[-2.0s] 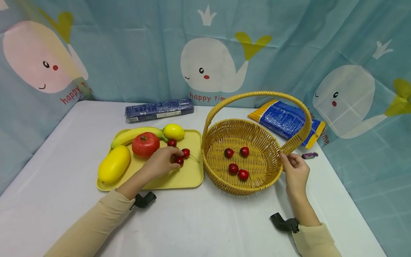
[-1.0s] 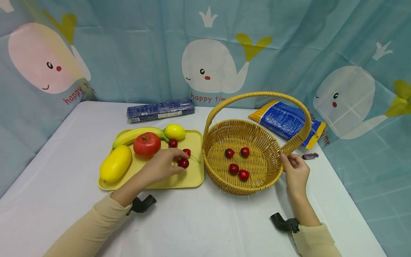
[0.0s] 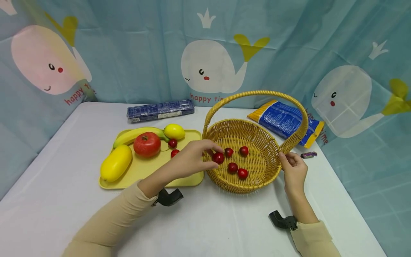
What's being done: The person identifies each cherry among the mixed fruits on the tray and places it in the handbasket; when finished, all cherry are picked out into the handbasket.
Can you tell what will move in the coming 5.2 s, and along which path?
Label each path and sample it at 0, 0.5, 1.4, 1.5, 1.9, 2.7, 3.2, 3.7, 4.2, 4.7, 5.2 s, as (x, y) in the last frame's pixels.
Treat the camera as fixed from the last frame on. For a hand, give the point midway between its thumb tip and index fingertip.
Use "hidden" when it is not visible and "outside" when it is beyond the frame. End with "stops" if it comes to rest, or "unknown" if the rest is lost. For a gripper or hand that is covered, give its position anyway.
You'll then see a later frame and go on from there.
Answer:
dark red cherry: (218, 158) (240, 148) (256, 143) (256, 145) (255, 151) (252, 157) (248, 159) (244, 162) stops
left hand: (217, 160) (241, 151) (255, 146) (255, 147) (252, 154) (247, 161) (247, 163) (251, 154) (247, 155) (193, 158) (168, 154)

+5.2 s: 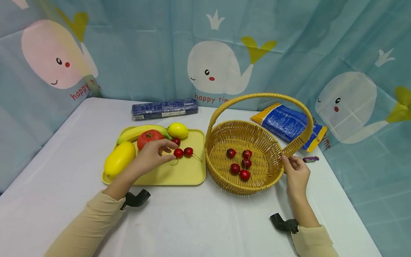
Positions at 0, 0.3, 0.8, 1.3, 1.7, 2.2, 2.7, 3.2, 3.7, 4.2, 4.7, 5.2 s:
bright red cherry: (179, 153) (179, 153) (179, 156) (180, 158) (183, 156) (199, 156) (235, 155) (251, 140) (252, 133) (248, 135) (244, 143) (244, 145)
left hand: (171, 152) (174, 153) (177, 156) (178, 158) (180, 158) (197, 158) (234, 156) (251, 140) (251, 133) (244, 137) (238, 143) (239, 143)

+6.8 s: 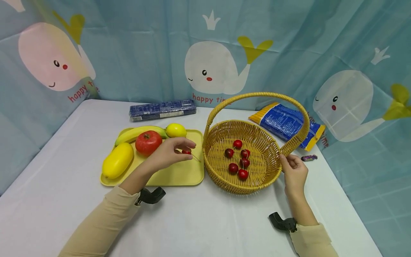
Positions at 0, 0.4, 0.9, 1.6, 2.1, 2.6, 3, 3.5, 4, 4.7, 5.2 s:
red cherry: (186, 151) (186, 151) (187, 155) (185, 153) (200, 155) (231, 150) (241, 138) (244, 131) hidden hidden hidden
left hand: (189, 152) (185, 151) (185, 156) (183, 155) (198, 156) (230, 151) (242, 139) (242, 132) (232, 137) (230, 142) (235, 138)

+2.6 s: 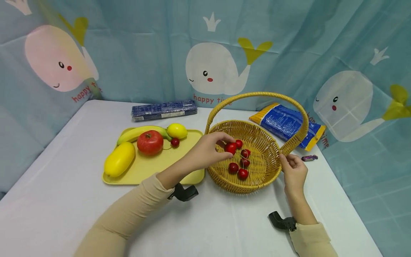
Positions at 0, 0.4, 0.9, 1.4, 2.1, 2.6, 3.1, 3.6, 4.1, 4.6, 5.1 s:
red cherry: (231, 148) (241, 137) (244, 131) hidden hidden hidden hidden (230, 142) stops
left hand: (230, 150) (241, 138) (242, 132) (232, 136) (230, 142) (235, 137) (238, 153) (181, 140) (174, 143) (177, 145) (179, 145)

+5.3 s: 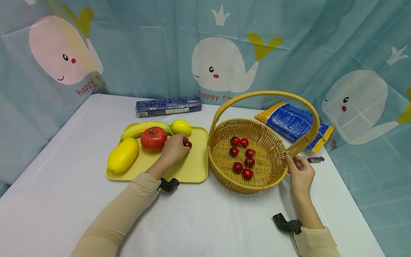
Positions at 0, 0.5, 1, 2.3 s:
dark red cherry: (187, 145) (188, 144) (216, 151) (271, 154)
left hand: (183, 144) (185, 144) (215, 153) (269, 156)

